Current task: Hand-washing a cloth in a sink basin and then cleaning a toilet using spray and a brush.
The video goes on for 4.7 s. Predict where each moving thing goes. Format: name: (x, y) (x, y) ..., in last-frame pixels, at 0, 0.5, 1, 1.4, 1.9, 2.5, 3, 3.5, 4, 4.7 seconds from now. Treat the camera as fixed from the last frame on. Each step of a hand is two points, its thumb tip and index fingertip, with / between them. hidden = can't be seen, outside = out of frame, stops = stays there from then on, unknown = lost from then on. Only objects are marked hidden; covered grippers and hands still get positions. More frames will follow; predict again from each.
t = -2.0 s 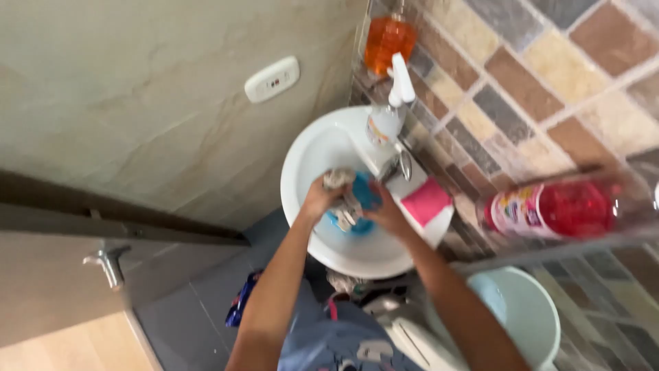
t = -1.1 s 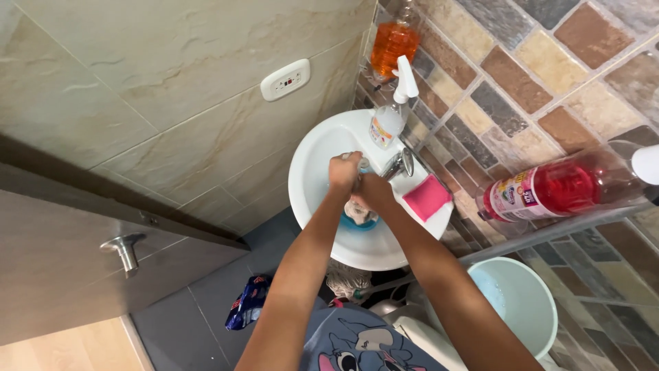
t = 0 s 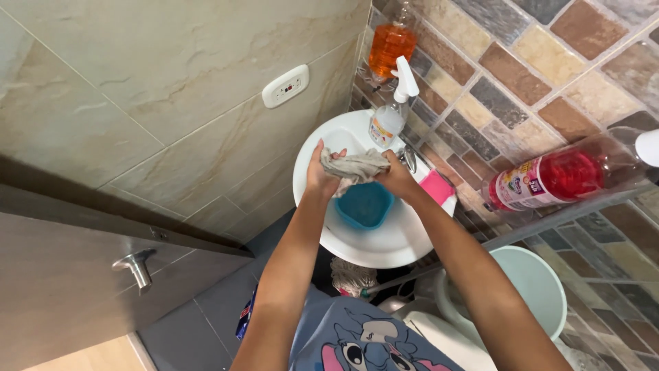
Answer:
grey-white cloth: (355, 167) (355, 158) (360, 154) (363, 160) (370, 160) (371, 182) (372, 185) (374, 165) (364, 158) (368, 175)
left hand: (319, 141)/(333, 155) (322, 138)/(326, 137) (327, 157)/(325, 159) (359, 182)/(337, 141) (370, 171)/(363, 152) (365, 178)/(371, 172) (377, 189)/(371, 177) (381, 179)/(376, 155) (383, 144)/(367, 139) (373, 197)/(364, 156)
right hand: (368, 174)/(375, 161) (363, 170)/(381, 144) (382, 156)/(377, 118) (376, 151)/(367, 142) (391, 135)/(385, 132) (363, 204)/(372, 191) (384, 184)/(385, 185) (386, 173)/(380, 148) (357, 184)/(365, 162) (371, 184)/(375, 167)

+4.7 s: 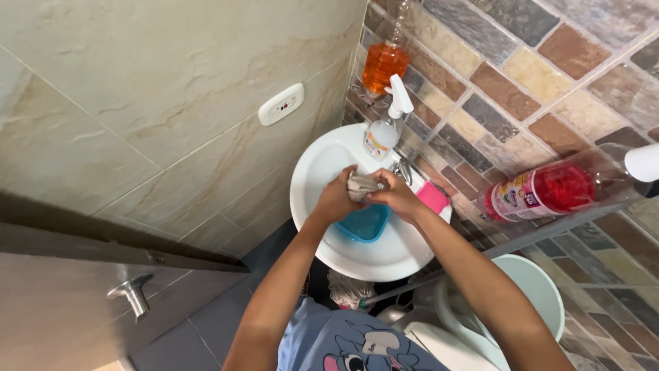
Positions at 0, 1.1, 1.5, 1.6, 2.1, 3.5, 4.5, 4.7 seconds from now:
grey-white cloth: (362, 187) (369, 190) (365, 183) (365, 184) (369, 167) (373, 164) (400, 187) (432, 187)
left hand: (368, 208)/(357, 167) (364, 199)/(368, 185) (367, 197)/(369, 175) (369, 202)/(371, 178) (379, 184)/(376, 162) (373, 166)/(361, 161) (401, 153)/(408, 166) (441, 155)/(443, 163)
right hand: (365, 195)/(368, 178) (362, 200)/(378, 200) (376, 184)/(380, 187) (375, 187)/(376, 183) (374, 197)/(360, 187) (376, 188)/(376, 191) (580, 143)/(596, 127) (628, 115)/outside

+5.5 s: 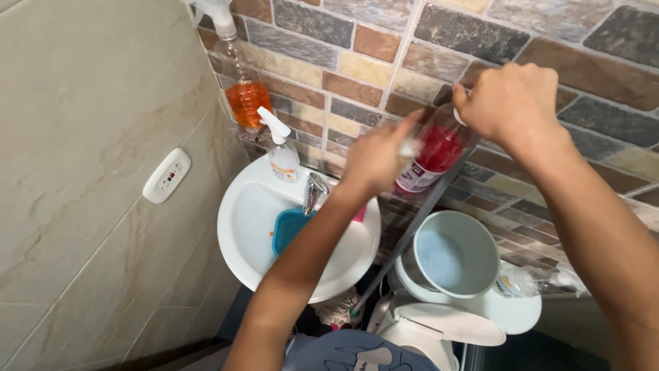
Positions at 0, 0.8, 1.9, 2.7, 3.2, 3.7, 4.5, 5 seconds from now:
grey-white cloth: (408, 150) (353, 194) (343, 186) (343, 186) (343, 186) (343, 186) (337, 205) (323, 214)
clear bottle of red cleaner: (435, 153) (434, 155) (392, 201) (347, 242) (333, 247) (307, 259) (297, 273) (292, 278)
white bottle cap: (462, 114) (462, 112) (399, 166) (366, 220) (408, 180) stops
left hand: (415, 152)/(421, 111) (351, 186)/(329, 181) (410, 215)/(403, 177) (365, 256)/(348, 223) (345, 259)/(328, 235) (319, 264)/(301, 243) (304, 270)/(295, 242) (308, 265)/(302, 234)
right hand: (452, 82)/(488, 107) (449, 86)/(488, 127) (379, 155)/(403, 161) (369, 246)/(357, 211) (412, 189)/(406, 180) (364, 227)/(352, 215) (352, 207)/(353, 198) (341, 211)/(339, 203)

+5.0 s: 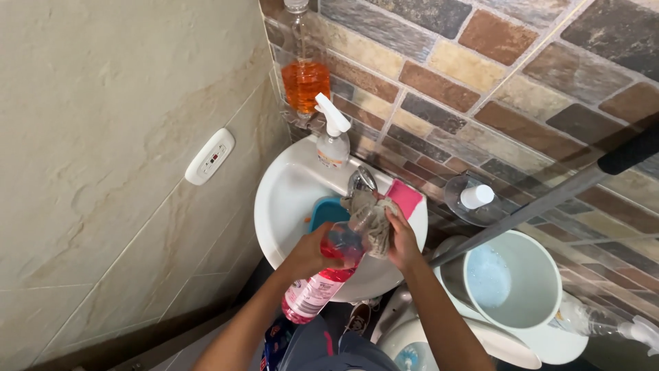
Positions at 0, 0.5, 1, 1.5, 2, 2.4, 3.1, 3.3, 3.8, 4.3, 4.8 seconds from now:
grey-white cloth: (374, 220) (370, 220) (367, 225) (370, 223) (391, 222) (362, 240) (365, 258) (381, 249) (400, 251) (389, 254) (384, 256)
clear bottle of red cleaner: (325, 268) (318, 273) (311, 276) (321, 265) (328, 240) (322, 222) (416, 162) (419, 161) (409, 162) (410, 177) (410, 178)
pink sponge: (404, 198) (404, 198) (404, 198) (404, 198) (404, 198) (404, 198) (404, 198) (404, 198) (419, 208) (425, 219) (425, 219)
left hand: (349, 269)/(344, 232) (350, 266)/(341, 235) (347, 268)/(339, 241) (345, 269)/(339, 231) (343, 250)/(328, 207) (338, 225)/(313, 187) (435, 172)/(408, 129) (428, 173)/(409, 134) (419, 175)/(402, 141) (418, 200)/(407, 156) (426, 196)/(400, 154)
right hand: (386, 208)/(384, 198) (386, 206)/(382, 199) (380, 208)/(375, 201) (385, 207)/(382, 199) (411, 202)/(405, 198) (363, 213)/(363, 221) (349, 246)/(356, 232) (371, 240)/(384, 209) (395, 244)/(410, 222) (399, 234)/(393, 232) (369, 237)/(383, 233)

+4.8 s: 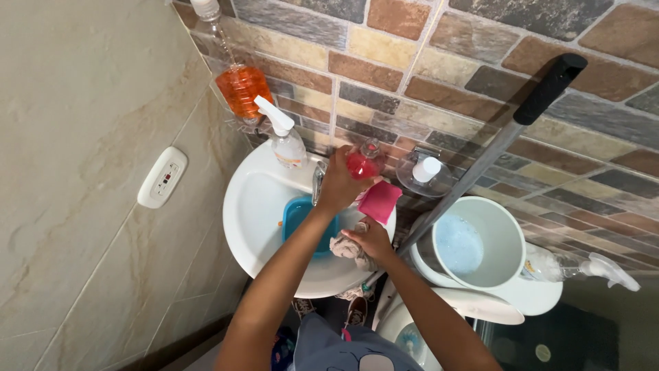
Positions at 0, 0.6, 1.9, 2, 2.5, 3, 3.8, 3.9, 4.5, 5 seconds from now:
grey-white cloth: (351, 247) (358, 260) (351, 239) (353, 237) (355, 223) (356, 214) (299, 233) (294, 237) (285, 229) (291, 214)
clear bottle of red cleaner: (362, 167) (362, 181) stops
white bottle cap: (426, 169) (426, 169) (380, 147) (382, 150) (381, 145) (380, 153) (366, 158) stops
left hand: (382, 182)/(351, 146) (411, 182)/(405, 166) (383, 152)/(379, 124) (387, 161)/(395, 132) (384, 153)/(375, 136) (373, 151)/(378, 144) (300, 221)/(293, 217) (293, 216)/(293, 218) (263, 206)/(288, 206) (274, 198)/(285, 203)
right hand: (341, 232)/(355, 226) (353, 228)/(353, 224) (348, 218)/(357, 222) (350, 218)/(359, 222) (353, 201)/(359, 203) (344, 190)/(347, 189) (317, 184)/(320, 183) (326, 172)/(329, 170) (335, 169)/(334, 168) (274, 224)/(298, 185)

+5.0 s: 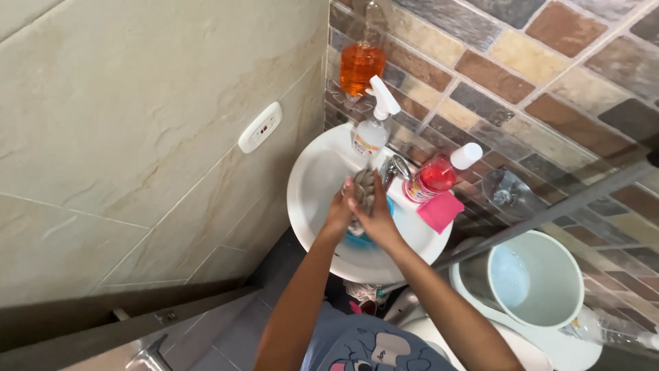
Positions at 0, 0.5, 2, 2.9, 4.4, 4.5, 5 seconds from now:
grey-white cloth: (361, 195) (370, 186) (370, 148) (366, 180) (349, 179) (360, 160) (370, 199)
left hand: (353, 174)/(352, 184) (327, 202)/(313, 181) (292, 147)/(282, 159) (367, 172)/(372, 122) (362, 159)/(357, 128) (370, 169)/(370, 142) (338, 197)/(329, 191)
right hand: (347, 198)/(375, 170) (432, 133)/(405, 140) (437, 80)/(432, 92) (382, 171)/(386, 91) (421, 176)/(414, 135) (396, 186)/(409, 110) (405, 172)/(413, 174)

